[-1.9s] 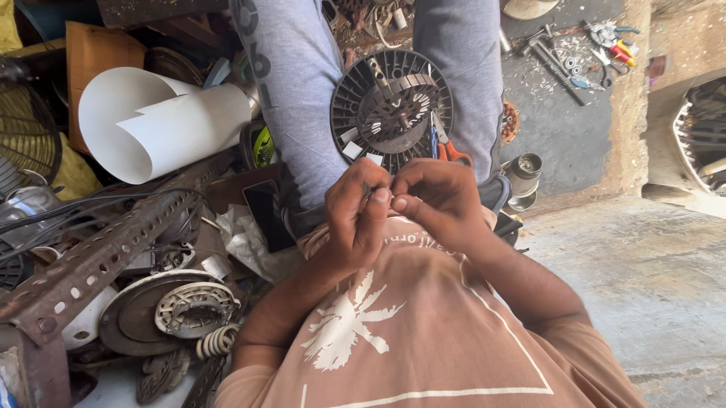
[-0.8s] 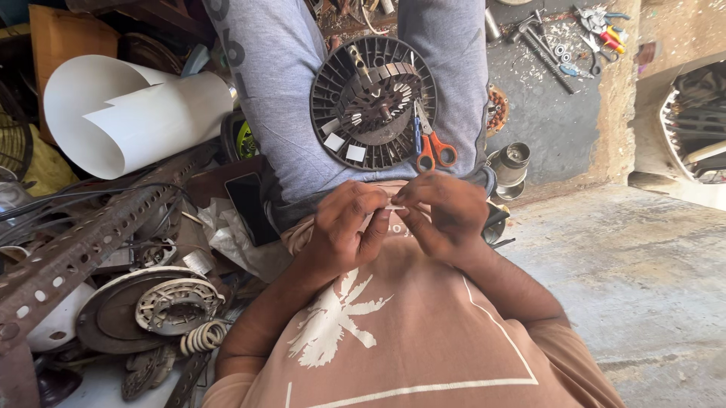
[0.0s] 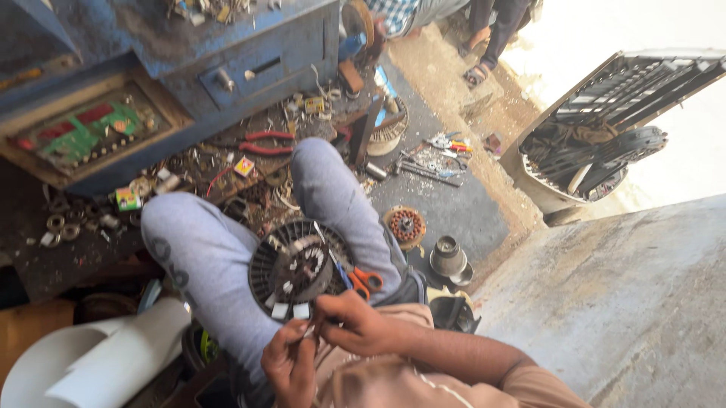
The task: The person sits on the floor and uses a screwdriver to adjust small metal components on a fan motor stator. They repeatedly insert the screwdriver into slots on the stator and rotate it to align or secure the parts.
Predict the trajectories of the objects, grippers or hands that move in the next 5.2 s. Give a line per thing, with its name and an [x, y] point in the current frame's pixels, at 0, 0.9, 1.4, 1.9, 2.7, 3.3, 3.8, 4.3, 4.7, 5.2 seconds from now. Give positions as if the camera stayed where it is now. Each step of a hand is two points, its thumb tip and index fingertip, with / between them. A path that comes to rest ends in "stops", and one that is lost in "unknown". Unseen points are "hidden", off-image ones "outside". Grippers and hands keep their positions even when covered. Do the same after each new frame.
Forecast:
slotted metal fan stator with shaft: [306, 266] [306, 266] [306, 266] [306, 266] [291, 234] [300, 237] [304, 232] [301, 233] [297, 238] [288, 228]
small folded white insulation paper: [310, 330] [306, 312] [303, 309] [294, 303] [298, 247] [292, 235] hidden hidden hidden hidden
left hand: [310, 338]/[306, 334] [305, 321]/[301, 316] [301, 318]/[298, 319] [294, 308]/[291, 307] [274, 246]/[264, 231] [270, 238]/[273, 226] [272, 234]/[274, 223] [285, 235]/[272, 223] [285, 239]/[262, 225] [258, 243]/[254, 226]
right hand: [325, 326]/[326, 328] [312, 303]/[312, 303] [305, 303]/[307, 306] [307, 301]/[313, 305] [300, 255]/[305, 241] [290, 242]/[297, 232] [293, 236]/[298, 230] [293, 228]/[285, 220] [287, 226]/[285, 205] [295, 243]/[288, 204]

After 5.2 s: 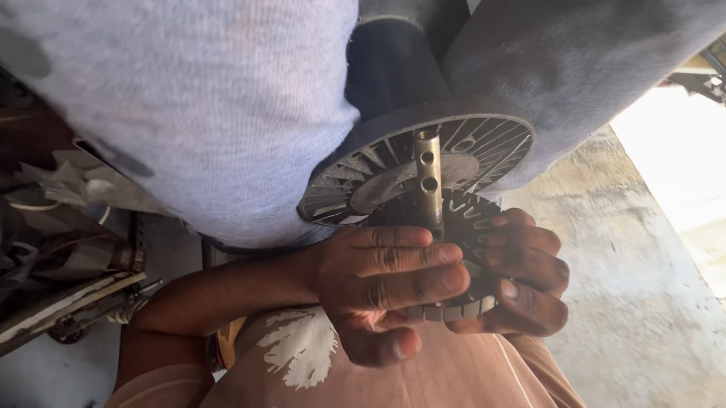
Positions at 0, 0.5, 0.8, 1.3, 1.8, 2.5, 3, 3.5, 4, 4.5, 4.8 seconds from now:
slotted metal fan stator with shaft: [440, 258] [440, 251] [435, 246] [437, 248] [426, 244] [420, 240] [425, 235] [434, 245] [431, 250] [447, 235] [442, 257]
left hand: [406, 338]/[436, 327] [417, 311]/[446, 305] [408, 296]/[424, 303] [437, 308]/[418, 277] [430, 300]/[423, 238] [434, 297]/[425, 253] [442, 309]/[461, 266] [452, 321]/[476, 283] [448, 321]/[480, 283] [447, 309]/[480, 274] [439, 315]/[465, 288]
right hand: [437, 321]/[509, 290] [417, 304]/[501, 275] [443, 294]/[493, 275] [450, 284]/[502, 275] [458, 281]/[506, 265] [467, 290]/[512, 274] [468, 283]/[507, 263] [474, 300]/[519, 273] [465, 301]/[515, 284] [504, 308]/[552, 281] [440, 232]/[445, 225]

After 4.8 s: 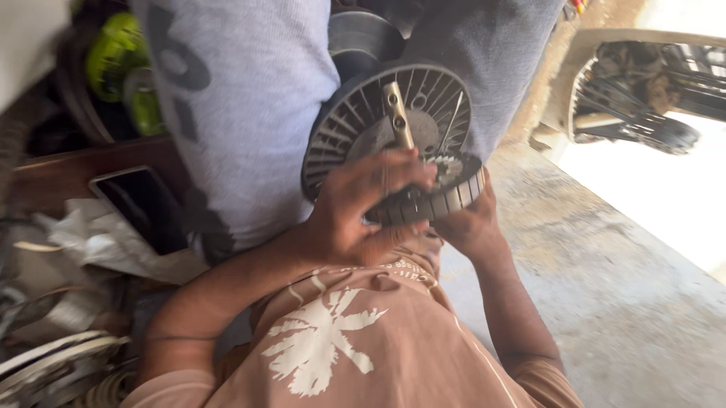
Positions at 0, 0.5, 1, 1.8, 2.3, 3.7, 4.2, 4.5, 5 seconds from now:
slotted metal fan stator with shaft: [422, 192] [408, 145] [419, 159] [432, 186] [436, 185] [435, 177] [437, 176] [441, 176] [453, 177]
blue-handled screwdriver: [451, 125] [513, 157] [568, 186] [506, 252] [504, 227] [510, 234] [514, 239] [512, 246] [468, 246]
left hand: [424, 224]/[429, 168] [421, 209]/[422, 141] [430, 197]/[432, 159] [427, 201]/[420, 135] [431, 199]/[439, 147] [444, 195]/[449, 164] [445, 191]/[450, 163] [448, 191]/[453, 165] [450, 186]/[445, 172]
right hand: [428, 202]/[428, 188] [427, 165]/[439, 149] [583, 230]/[594, 210] [495, 247]/[508, 236] [501, 228]/[509, 218] [539, 255]/[533, 225] [549, 266]/[535, 245] [531, 271]/[527, 253] [453, 246]/[467, 243]

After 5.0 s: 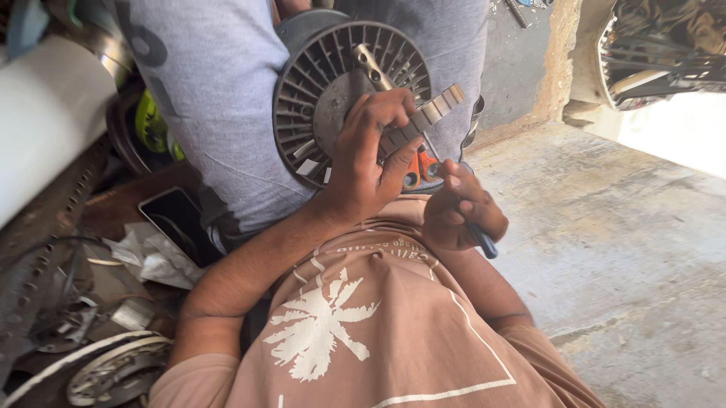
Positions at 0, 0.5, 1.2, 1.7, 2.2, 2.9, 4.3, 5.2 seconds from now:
slotted metal fan stator with shaft: [415, 124] [429, 126] [426, 127] [423, 135] [423, 123] [421, 122] [411, 108] [386, 129]
blue-handled screwdriver: [459, 198] [427, 199] [504, 187] [539, 110] [522, 85] [525, 87] [567, 168] [437, 188]
left hand: [418, 137]/[401, 119] [424, 143]/[412, 123] [424, 144]/[408, 124] [420, 152]/[400, 134] [429, 141]/[409, 119] [428, 136]/[407, 119] [415, 149]/[404, 123] [378, 153]/[354, 137]
right hand: [454, 207]/[467, 200] [415, 210]/[428, 212] [516, 208]/[542, 186] [580, 131]/[571, 115] [588, 89]/[553, 74] [594, 83]/[549, 79] [598, 167]/[582, 161] [430, 187]/[442, 178]

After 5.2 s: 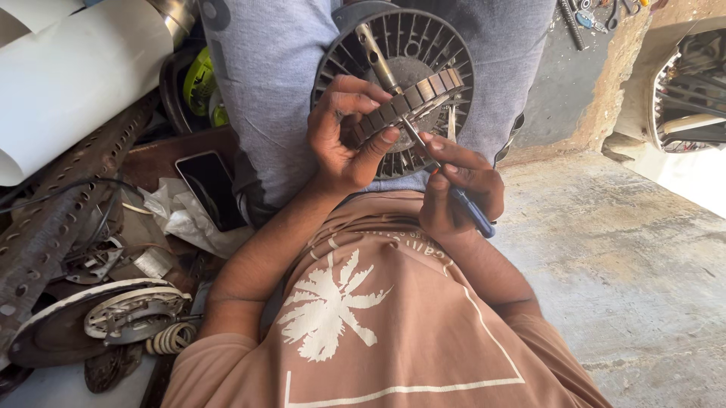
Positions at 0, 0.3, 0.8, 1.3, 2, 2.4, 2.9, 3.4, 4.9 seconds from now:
blue-handled screwdriver: [447, 177] [432, 183] [434, 188] [463, 170] [475, 161] [523, 167] [480, 158] [487, 156] [452, 196]
left hand: [395, 130]/[374, 110] [396, 133]/[376, 116] [400, 133]/[379, 122] [399, 127]/[377, 110] [391, 123]/[370, 107] [394, 119]/[372, 104] [408, 119]/[385, 99] [413, 122]/[390, 107] [396, 142]/[367, 125]
right hand: [440, 174]/[454, 168] [425, 163]/[432, 171] [417, 170]/[430, 179] [455, 161]/[464, 168] [465, 150]/[472, 157] [550, 181]/[542, 161] [480, 163]/[493, 157] [491, 159]/[503, 152] [452, 190]/[447, 196]

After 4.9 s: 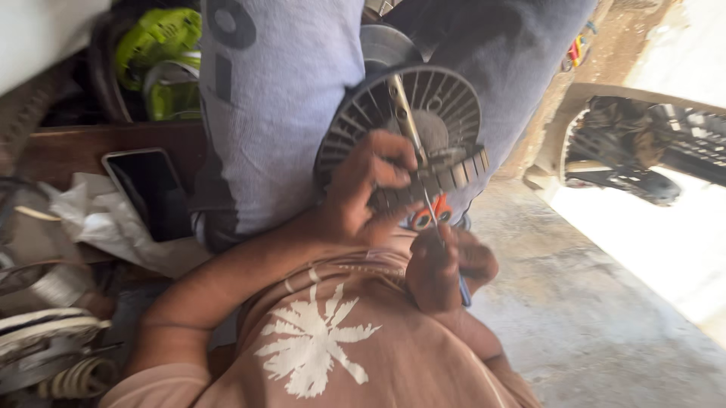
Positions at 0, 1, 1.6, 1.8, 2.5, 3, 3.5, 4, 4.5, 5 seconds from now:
slotted metal fan stator with shaft: [430, 178] [429, 159] [437, 190] [437, 190] [446, 186] [464, 175] [465, 167] [462, 168] [460, 161] [458, 146]
blue-handled screwdriver: [447, 249] [470, 229] [435, 261] [447, 259] [491, 254] [555, 220] [545, 137] [540, 122] [670, 223] [635, 199]
left hand: [420, 202]/[398, 182] [414, 191]/[396, 184] [433, 210]/[409, 198] [434, 208]/[412, 196] [436, 203]/[413, 191] [471, 194]/[456, 177] [474, 182]/[470, 146] [470, 190]/[477, 153] [464, 189]/[482, 149] [467, 162]/[484, 130]
right hand: [448, 244]/[441, 248] [475, 246]/[483, 243] [426, 259]/[438, 244] [434, 264]/[446, 253] [481, 240]/[486, 241] [571, 235]/[561, 230] [508, 177]/[529, 151] [505, 162]/[529, 144] [692, 248]/[662, 230] [641, 210]/[609, 212]

